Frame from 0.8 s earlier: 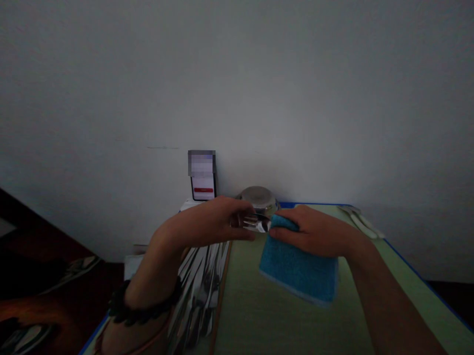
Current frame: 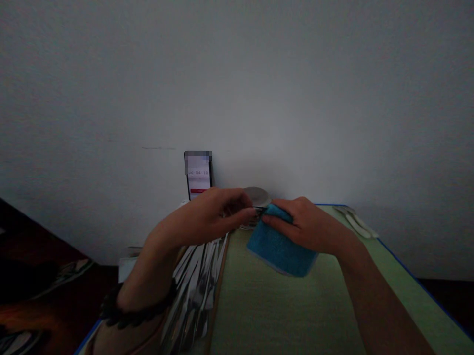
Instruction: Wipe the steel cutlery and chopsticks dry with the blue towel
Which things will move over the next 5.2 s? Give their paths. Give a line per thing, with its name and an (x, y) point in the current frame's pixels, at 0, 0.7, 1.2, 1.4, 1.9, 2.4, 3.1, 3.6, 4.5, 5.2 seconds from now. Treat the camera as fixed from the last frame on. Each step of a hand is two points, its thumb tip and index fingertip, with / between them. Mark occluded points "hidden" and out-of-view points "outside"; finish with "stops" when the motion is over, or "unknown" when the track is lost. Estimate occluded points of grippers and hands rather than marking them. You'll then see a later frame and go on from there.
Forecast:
blue towel: (282, 244) (290, 258) (289, 258) (288, 257) (291, 259) (287, 258) (290, 262) (288, 259) (288, 247) (289, 259)
steel fork with white handle: (261, 210) (261, 221) (259, 222) (259, 220) (260, 222) (257, 220) (260, 221) (260, 221) (260, 214) (257, 225)
left hand: (257, 214)/(253, 217) (253, 226)/(242, 241) (257, 230)/(247, 246) (257, 225)/(246, 243) (250, 221)/(239, 237) (258, 227)/(245, 246) (258, 227)/(244, 246) (258, 227)/(243, 244) (252, 207)/(246, 219) (252, 231)/(246, 242)
right hand: (265, 220)/(268, 221) (269, 236)/(266, 234) (267, 234)/(263, 235) (266, 232)/(266, 234) (267, 237)/(269, 236) (263, 233)/(262, 235) (267, 236)/(268, 239) (267, 234)/(263, 236) (266, 233)/(266, 223) (265, 238)/(268, 236)

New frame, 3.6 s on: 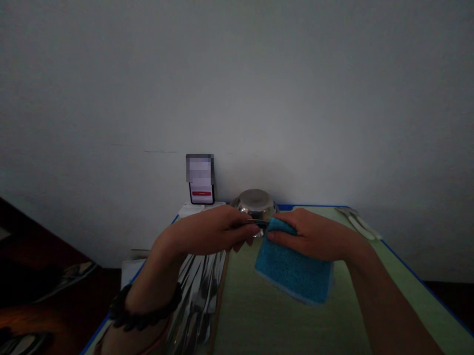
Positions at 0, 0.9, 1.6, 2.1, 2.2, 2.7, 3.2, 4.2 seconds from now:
blue towel: (293, 263) (293, 251) (294, 263) (297, 267) (297, 267) (300, 266) (299, 266) (292, 265)
left hand: (261, 230)/(246, 248) (255, 209)/(249, 222) (255, 234)/(249, 246) (249, 231)/(254, 235) (250, 229)/(252, 234) (253, 229)/(254, 233) (262, 224)/(262, 227) (266, 240)/(267, 246)
right hand: (270, 237)/(267, 239) (270, 236)/(269, 225) (269, 242)/(272, 240) (270, 243)/(270, 242) (270, 243)/(272, 242) (271, 242)/(272, 241) (270, 237)/(272, 239) (269, 237)/(271, 246)

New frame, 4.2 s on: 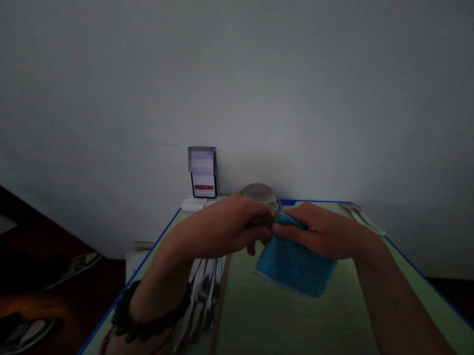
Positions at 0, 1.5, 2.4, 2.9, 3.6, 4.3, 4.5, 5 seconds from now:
blue towel: (295, 259) (299, 258) (296, 257) (304, 260) (302, 258) (297, 251) (302, 259) (301, 256)
steel fork with white handle: (272, 221) (263, 217) (268, 218) (271, 211) (270, 221) (270, 215) (268, 222) (277, 212)
left hand: (270, 234)/(270, 240) (254, 222)/(254, 227) (265, 232)/(268, 215) (267, 212)/(266, 210) (262, 212)/(255, 224) (270, 213)/(261, 230) (261, 211)/(253, 226) (282, 219)/(266, 235)
right hand: (273, 232)/(274, 240) (272, 236)/(272, 235) (273, 237)/(276, 238) (276, 232)/(278, 233) (275, 233)/(279, 234) (275, 223)/(276, 230) (279, 234)/(282, 236) (277, 227)/(274, 230)

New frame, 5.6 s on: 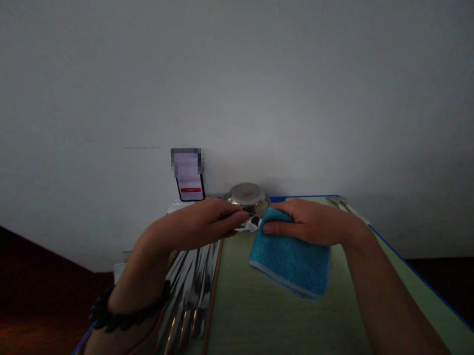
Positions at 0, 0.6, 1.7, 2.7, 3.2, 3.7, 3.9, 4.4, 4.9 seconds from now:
blue towel: (290, 254) (295, 236) (312, 277) (302, 275) (296, 251) (299, 253) (294, 247) (288, 250) (290, 242)
steel fork with white handle: (256, 223) (259, 209) (286, 241) (276, 245) (266, 212) (266, 214) (264, 213) (262, 212) (266, 206)
left hand: (251, 219)/(235, 236) (238, 206)/(234, 222) (273, 244)/(273, 231) (269, 244)/(271, 242) (262, 199)/(260, 216) (249, 221)/(257, 204) (252, 219)/(258, 209) (256, 221)/(263, 209) (252, 210)/(252, 204)
right hand: (264, 231)/(265, 230) (272, 224)/(267, 214) (291, 254)/(296, 255) (280, 253)/(285, 254) (270, 224)/(275, 228) (273, 224)/(275, 228) (269, 225)/(271, 227) (265, 224)/(268, 225) (269, 222)/(272, 219)

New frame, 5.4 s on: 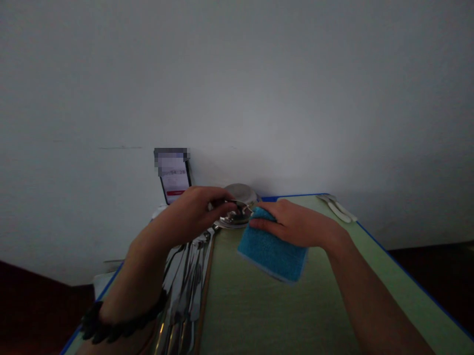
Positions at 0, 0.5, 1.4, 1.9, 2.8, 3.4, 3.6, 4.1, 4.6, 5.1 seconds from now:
blue towel: (272, 248) (285, 250) (275, 255) (280, 259) (280, 260) (278, 263) (277, 266) (285, 264) (279, 256) (278, 258)
steel fork with white handle: (247, 209) (255, 221) (243, 223) (240, 217) (245, 226) (247, 224) (244, 223) (247, 227) stops
left hand: (236, 206)/(236, 208) (235, 228)/(238, 234) (240, 231)/(239, 239) (213, 210)/(211, 221) (232, 230)/(224, 243) (245, 238)/(235, 244) (247, 232)/(235, 240) (230, 221)/(223, 235) (240, 218)/(228, 237) (231, 226)/(219, 245)
right hand: (252, 223)/(253, 220) (259, 235)/(265, 233) (245, 231)/(246, 228) (250, 238)/(255, 234) (250, 238)/(258, 241) (246, 242)/(256, 242) (245, 242)/(249, 242) (255, 241)/(259, 239) (250, 234)/(251, 230) (252, 239)/(253, 236)

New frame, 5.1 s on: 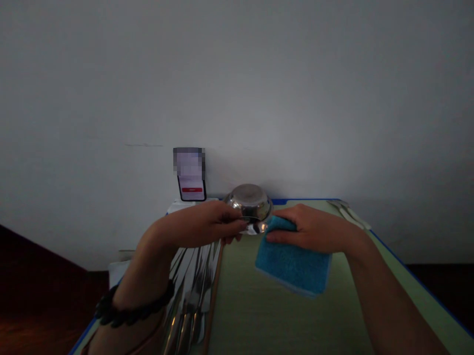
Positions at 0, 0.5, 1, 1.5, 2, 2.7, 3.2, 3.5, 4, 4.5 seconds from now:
blue towel: (293, 259) (291, 259) (291, 260) (302, 265) (294, 249) (298, 255) (290, 259) (285, 255) (288, 264) (301, 252)
steel fork with white handle: (261, 228) (261, 225) (259, 224) (259, 226) (261, 214) (263, 226) (258, 231) (255, 227) (253, 224) (256, 216)
left hand: (250, 226)/(238, 242) (260, 229)/(242, 245) (254, 221)/(243, 236) (240, 221)/(227, 236) (245, 195)/(234, 234) (246, 237)/(245, 243) (260, 247)/(259, 257) (265, 240)/(261, 251) (238, 229)/(240, 237) (234, 217)/(230, 232)
right hand: (269, 240)/(268, 236) (267, 236)/(269, 237) (266, 235)/(268, 236) (277, 238)/(280, 240) (271, 230)/(269, 223) (272, 239)/(272, 234) (263, 242)/(273, 248) (260, 236)/(271, 243) (264, 240)/(271, 243) (279, 227)/(284, 231)

